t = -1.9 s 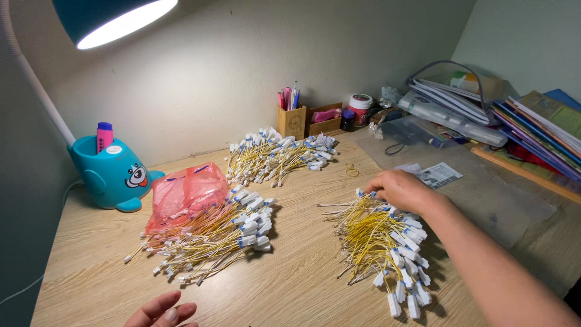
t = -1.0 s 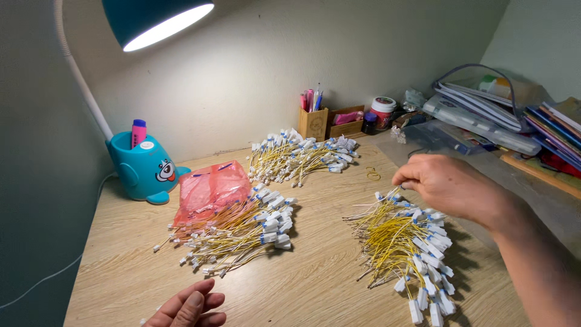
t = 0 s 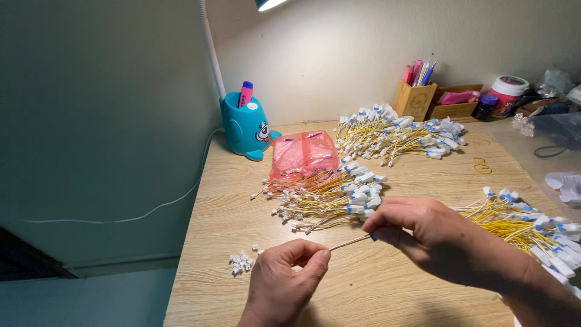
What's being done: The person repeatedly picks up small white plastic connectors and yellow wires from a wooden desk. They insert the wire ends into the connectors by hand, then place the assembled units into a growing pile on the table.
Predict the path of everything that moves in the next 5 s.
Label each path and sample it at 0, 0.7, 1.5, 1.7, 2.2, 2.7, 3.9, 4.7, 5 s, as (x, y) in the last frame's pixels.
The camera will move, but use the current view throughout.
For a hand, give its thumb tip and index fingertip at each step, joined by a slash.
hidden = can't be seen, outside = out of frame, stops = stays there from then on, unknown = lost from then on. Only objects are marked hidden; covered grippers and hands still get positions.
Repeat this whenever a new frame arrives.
yellow and white wire pair with white and blue plug: (350, 243) (350, 255) (329, 263) (330, 255) (334, 279) stops
left hand: (325, 254)/(329, 261) (313, 261)/(315, 268) (325, 263)/(320, 267) (326, 274)/(322, 279) (313, 260)/(315, 268) (314, 260)/(315, 260) (310, 259)/(313, 259) (250, 244)/(251, 239) (265, 252)/(263, 251)
right hand: (372, 236)/(368, 237) (379, 241)/(371, 240) (328, 262)/(331, 270) (330, 256)/(335, 267) (325, 263)/(330, 274) (325, 262)/(330, 266) (328, 262)/(334, 264) (332, 266)/(336, 270) (331, 266)/(334, 270)

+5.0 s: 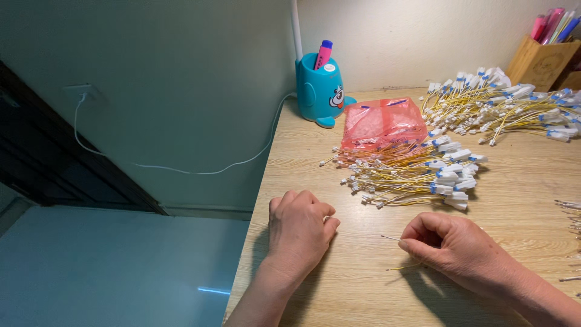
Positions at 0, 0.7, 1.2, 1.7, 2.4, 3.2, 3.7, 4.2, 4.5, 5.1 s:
yellow and white wire pair with white and blue plug: (407, 254) (407, 255) (404, 228) (419, 233) (415, 228) (416, 229) (417, 232) (418, 236) (425, 239) (450, 263)
small white plastic connector: hidden hidden (381, 219) (385, 223) (391, 229) (389, 229) (393, 231) (397, 235) (395, 230) (396, 229)
left hand: (336, 218)/(333, 217) (374, 214)/(378, 204) (380, 219)/(375, 213) (382, 223)/(383, 217) (389, 228)/(378, 219) (386, 228)/(378, 218) (390, 231)/(381, 221) (394, 234)/(390, 227) (391, 228)/(386, 216) (392, 229)/(385, 213)
right hand: (404, 245)/(408, 249) (404, 240)/(409, 245) (409, 234)/(416, 240) (411, 233)/(417, 239) (411, 231)/(413, 234) (415, 230)/(415, 235) (413, 234)/(415, 238) (412, 238)/(412, 240) (406, 240)/(408, 227) (417, 266)/(396, 229)

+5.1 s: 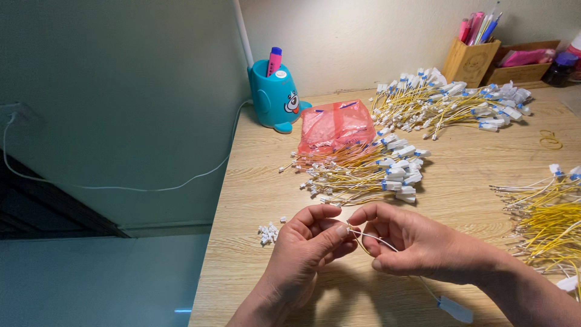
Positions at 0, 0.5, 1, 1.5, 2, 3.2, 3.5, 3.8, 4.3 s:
yellow and white wire pair with white and blue plug: (399, 255) (403, 257) (359, 233) (358, 228) (360, 231) (365, 233) stops
left hand: (345, 229)/(339, 213) (351, 234)/(343, 217) (332, 224)/(320, 216) (336, 226)/(325, 219) (341, 229)/(329, 219) (343, 231)/(332, 220) stops
right hand: (371, 262)/(350, 229) (379, 253)/(359, 231) (352, 240)/(352, 232) (358, 235)/(366, 236) (354, 237)/(354, 233) (357, 230)/(364, 236) stops

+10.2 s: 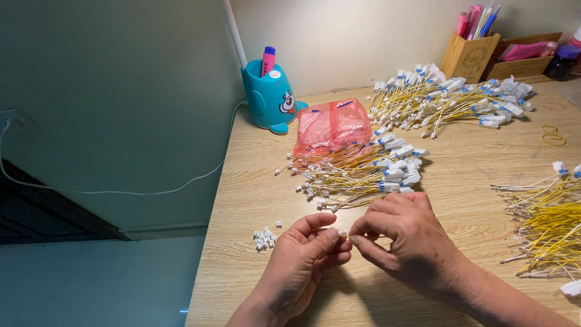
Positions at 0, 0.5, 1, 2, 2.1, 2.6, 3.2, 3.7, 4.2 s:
right hand: (354, 237)/(358, 243) (355, 236)/(359, 242) (356, 236)/(360, 244) (351, 235)/(356, 239) (354, 236)/(357, 239) (356, 236)/(360, 241) (357, 235)/(361, 240) (355, 236)/(362, 241) (348, 223)/(357, 229)

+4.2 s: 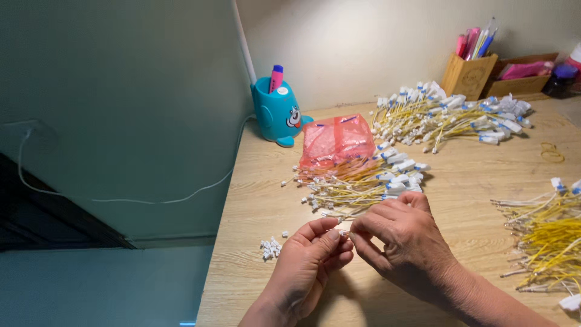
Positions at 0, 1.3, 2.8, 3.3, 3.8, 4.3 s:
yellow and white wire pair with white and blue plug: (356, 233) (348, 198) (354, 179) (366, 176) stops
small white plastic connector: (343, 233) (339, 198) (308, 185) (322, 192) stops
left hand: (338, 231)/(333, 223) (336, 197)/(335, 192) (304, 188)/(309, 178) (317, 192)/(323, 183) (315, 192)/(312, 180) (318, 191)/(307, 181)
right hand: (349, 232)/(359, 238) (342, 201)/(347, 203) (384, 179)/(372, 187) (403, 168)/(398, 163) (411, 155)/(400, 159) (409, 149)/(406, 168)

